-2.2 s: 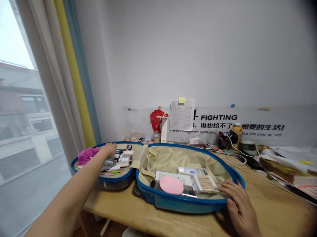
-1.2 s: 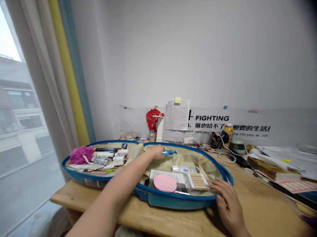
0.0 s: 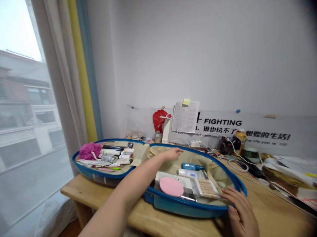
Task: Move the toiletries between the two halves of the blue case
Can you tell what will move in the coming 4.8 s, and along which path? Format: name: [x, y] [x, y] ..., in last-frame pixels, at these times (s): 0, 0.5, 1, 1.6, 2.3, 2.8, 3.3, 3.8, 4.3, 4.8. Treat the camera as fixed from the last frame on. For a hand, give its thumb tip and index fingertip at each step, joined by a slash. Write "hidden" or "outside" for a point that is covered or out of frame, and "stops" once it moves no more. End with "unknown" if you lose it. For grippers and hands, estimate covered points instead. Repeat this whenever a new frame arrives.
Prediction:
clear bottle with silver cap: [109, 158] [109, 158] [111, 157] [166, 157] [168, 169] stops
white bottle with green print: [110, 152] [110, 152] [110, 152] [110, 152] [110, 152] [112, 151] [114, 151] [165, 143] [170, 161] [169, 164]
left hand: [183, 155]/[182, 152] [121, 151]/[120, 148] [106, 161]/[112, 156] [161, 161]/[165, 153] [166, 170]/[166, 166] [129, 145]/[128, 141] [116, 152]/[115, 148] [159, 148]/[162, 140] [167, 165]/[167, 160] [171, 165]/[170, 163]

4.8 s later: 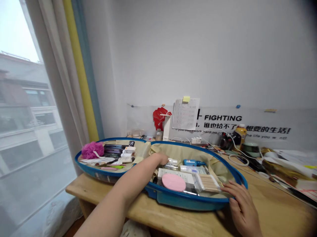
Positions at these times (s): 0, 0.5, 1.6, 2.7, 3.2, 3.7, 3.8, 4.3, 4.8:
white tube with round cap: [124, 160] [124, 160] [115, 162] [164, 163] [161, 166] stops
beige tube: hidden hidden [125, 160] [125, 160] [125, 160] [125, 160] [125, 160] [128, 153] [166, 157]
left hand: [173, 162]/[172, 160] [130, 145]/[134, 146] [112, 167]/[118, 164] [169, 168]/[168, 163] [135, 149]/[138, 149] [121, 165]/[125, 159] [122, 164]/[125, 159] [127, 155]/[129, 152] [165, 159]/[165, 155]

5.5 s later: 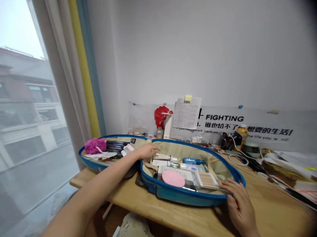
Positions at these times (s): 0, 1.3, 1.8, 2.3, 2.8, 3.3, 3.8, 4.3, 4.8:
small white bottle: [130, 147] [134, 140] [163, 152] stops
small bottle with white cap: [124, 153] [124, 153] [124, 153] [124, 153] [124, 153] [125, 150] [153, 142] [158, 159] [158, 161]
left hand: [156, 150]/[159, 151] [133, 144]/[136, 139] [163, 154]/[163, 150] [165, 157]/[164, 154] [136, 140]/[135, 137] [128, 153]/[126, 151] [150, 148]/[151, 143] [157, 159]/[160, 155] [129, 152]/[128, 149]

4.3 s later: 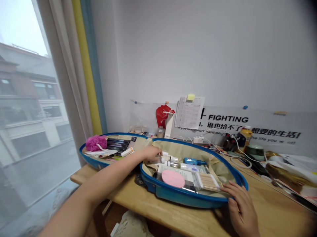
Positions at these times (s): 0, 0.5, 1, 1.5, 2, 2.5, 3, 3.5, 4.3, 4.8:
white tube with orange label: [127, 152] [128, 150] [151, 136] [166, 153] [164, 153] stops
small slim cosmetic stick: hidden hidden hidden hidden hidden [130, 152] [159, 140] [180, 158] hidden hidden
left hand: [157, 159]/[160, 154] [129, 151]/[128, 148] [149, 141]/[150, 137] [167, 152]/[167, 149] [146, 137]/[146, 135] [132, 156]/[132, 153] [157, 147]/[157, 144] [181, 163]/[180, 159] [121, 152]/[120, 148] [121, 156]/[121, 153]

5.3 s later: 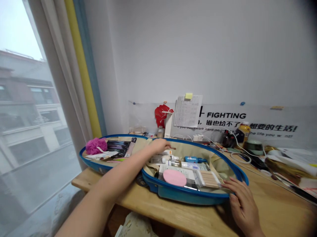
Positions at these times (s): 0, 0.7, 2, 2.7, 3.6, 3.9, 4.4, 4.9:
thin green-handled tool: [119, 160] [119, 160] [142, 141] [174, 164] [171, 165] [171, 165] [171, 165] hidden
long lime-green packet: [124, 159] [124, 159] [124, 159] [124, 159] [124, 159] [125, 158] [165, 150] [175, 169]
left hand: [169, 150]/[168, 147] [186, 153]/[184, 151] [141, 144]/[142, 143] [168, 167]/[173, 164] [125, 160]/[124, 157] [126, 160]/[125, 157] [162, 154]/[165, 147] [173, 170]/[177, 166]

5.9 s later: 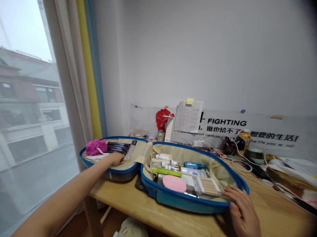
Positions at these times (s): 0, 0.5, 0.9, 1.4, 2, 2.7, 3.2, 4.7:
thin pink stick: [122, 161] [138, 144] [175, 175] [174, 177] [168, 176] stops
magenta bath pouf: [96, 147] [96, 147] [96, 147] [96, 147] [98, 145] [137, 130] [200, 159] [201, 165]
clear and white plastic packet: [104, 157] [104, 157] [104, 157] [104, 157] [104, 157] [104, 157] [104, 157] [111, 141]
left hand: [124, 164]/[123, 161] [139, 146]/[142, 145] [171, 176]/[175, 172] [172, 177]/[177, 169] [107, 147]/[105, 142] [131, 125]/[134, 125] [197, 149]/[195, 148] [116, 139]/[114, 138]

